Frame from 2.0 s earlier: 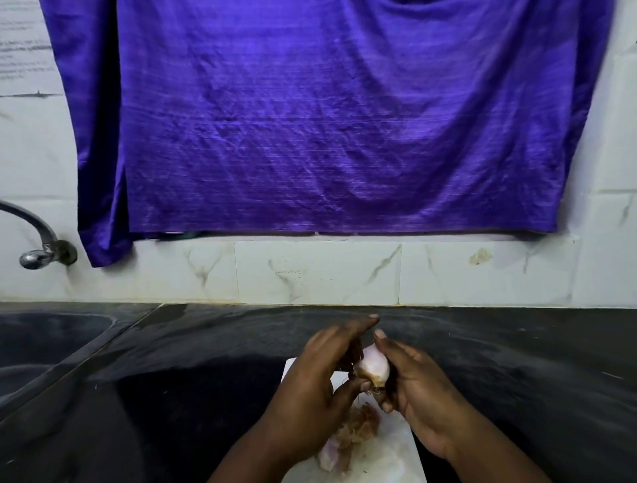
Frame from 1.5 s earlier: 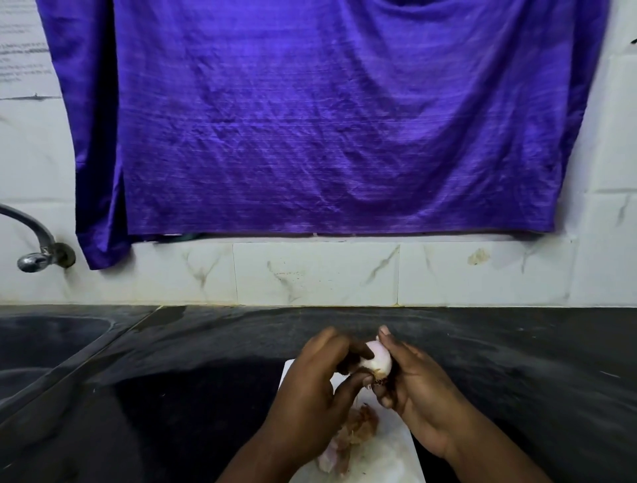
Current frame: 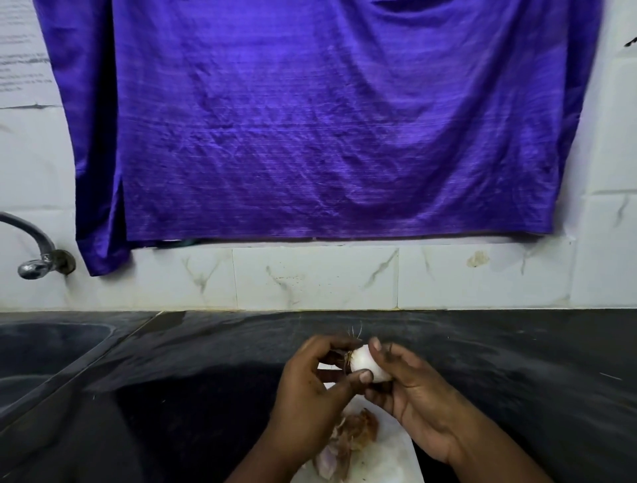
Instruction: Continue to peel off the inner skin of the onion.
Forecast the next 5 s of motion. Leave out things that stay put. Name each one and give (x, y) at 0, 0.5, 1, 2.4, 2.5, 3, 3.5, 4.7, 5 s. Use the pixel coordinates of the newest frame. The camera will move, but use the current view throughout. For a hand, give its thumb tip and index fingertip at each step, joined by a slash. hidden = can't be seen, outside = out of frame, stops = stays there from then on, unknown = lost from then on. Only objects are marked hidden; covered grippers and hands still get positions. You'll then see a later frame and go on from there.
small peeled onion: (369, 364) (363, 371) (357, 372) (360, 366) (359, 362) (364, 366) (366, 345) (364, 361) (385, 351)
left hand: (369, 373)/(361, 344) (342, 358)/(346, 361) (343, 348)/(336, 353) (340, 343)/(346, 375) (337, 337)/(340, 369) (345, 350)/(355, 370) (325, 335)/(321, 371) (347, 359)/(335, 382) (352, 361)/(332, 389)
right hand: (370, 345)/(356, 356) (361, 364)/(362, 366) (354, 378)/(356, 361) (348, 367)/(347, 349) (347, 371)/(350, 343) (345, 392)/(350, 354) (356, 361)/(363, 330) (352, 381)/(354, 343) (365, 369)/(372, 336)

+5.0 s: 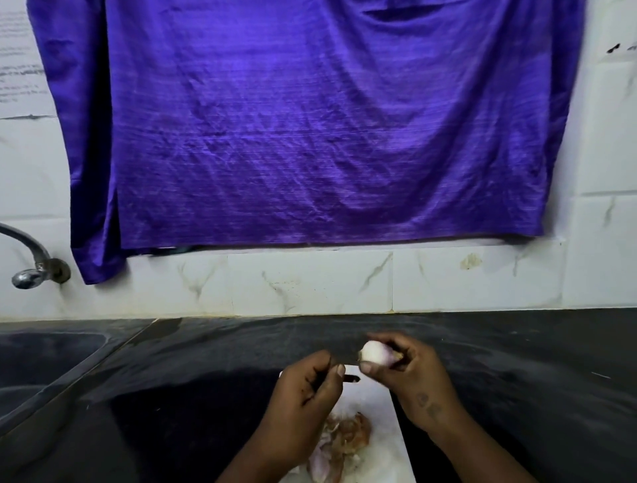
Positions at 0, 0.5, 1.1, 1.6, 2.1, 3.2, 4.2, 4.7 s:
small peeled onion: (377, 355) (360, 369) (356, 371) (353, 367) (348, 358) stops
left hand: (344, 366)/(325, 394) (335, 361)/(343, 380) (339, 370)/(340, 362) (330, 365)/(333, 358) (327, 361)/(328, 354) (335, 360)/(333, 344) (331, 358)/(312, 320) (333, 358)/(318, 316)
right hand: (359, 373)/(365, 340) (341, 393)/(351, 354) (339, 385)/(342, 352) (338, 385)/(339, 352) (331, 377)/(337, 342) (342, 380)/(338, 352) (335, 367)/(335, 328) (340, 370)/(343, 333)

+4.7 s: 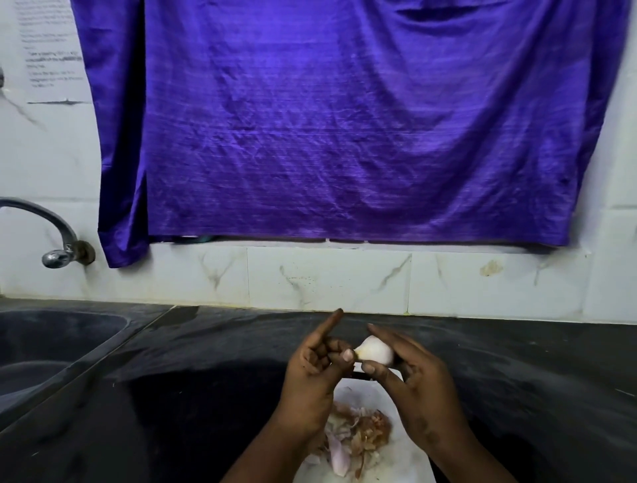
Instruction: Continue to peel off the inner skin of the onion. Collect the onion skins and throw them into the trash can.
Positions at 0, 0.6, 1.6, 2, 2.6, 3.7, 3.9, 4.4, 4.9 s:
small peeled onion: (375, 352) (375, 363) (376, 361) (373, 367) (388, 357) (374, 351) (424, 332) (388, 361) (347, 373)
left hand: (358, 355)/(343, 313) (359, 371)/(341, 308) (354, 363)/(338, 297) (342, 363)/(355, 299) (349, 354)/(353, 310) (356, 357)/(341, 315) (367, 365)/(355, 318) (311, 327)/(335, 333) (324, 340)/(355, 376)
right hand: (365, 367)/(370, 331) (365, 382)/(365, 337) (365, 377)/(368, 334) (372, 350)/(361, 356) (383, 354)/(380, 338) (361, 362)/(365, 335) (403, 343)/(409, 320) (373, 366)/(378, 357) (347, 347)/(335, 359)

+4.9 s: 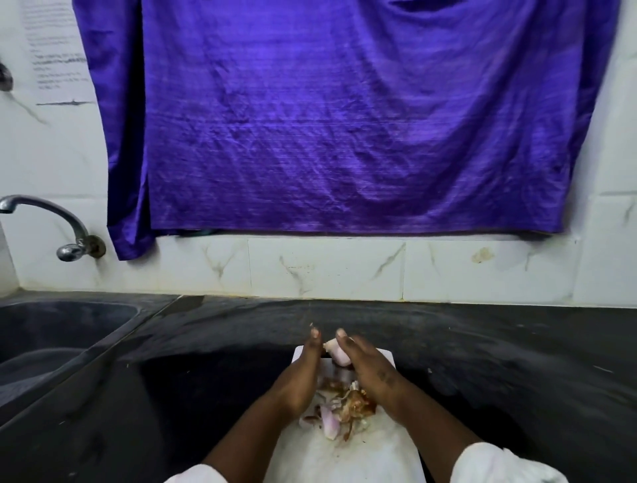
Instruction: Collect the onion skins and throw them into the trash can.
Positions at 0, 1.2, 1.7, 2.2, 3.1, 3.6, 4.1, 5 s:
small peeled onion: (338, 352) (342, 344) (383, 343) (372, 346) (385, 346) (368, 358) (240, 411) outside
pile of onion skins: (340, 409) (339, 410) (365, 420) (343, 430) (351, 400) (352, 393) (174, 434) outside
left hand: (316, 320)/(346, 355) (325, 369)/(343, 379) (383, 425)/(353, 374) (338, 389)/(353, 379) (360, 401)/(340, 384) (351, 400)/(351, 395) (192, 411)/(202, 433) outside
right hand: (338, 328)/(328, 339) (351, 324)/(329, 339) (398, 330)/(371, 337) (386, 333)/(347, 343) (402, 331)/(361, 343) (386, 338)/(336, 360) (261, 381)/(188, 414) outside

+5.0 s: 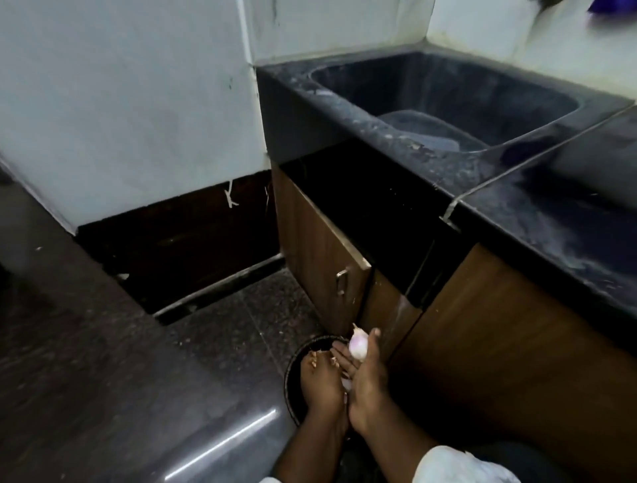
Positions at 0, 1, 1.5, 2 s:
small peeled onion: (358, 344) (377, 338) outside hidden
pile of onion skins: (323, 364) (369, 395) hidden hidden
left hand: (327, 358)/(341, 360) (352, 344)/(356, 336) outside unknown
right hand: (373, 331)/(335, 345) (356, 344)/(368, 322) outside unknown

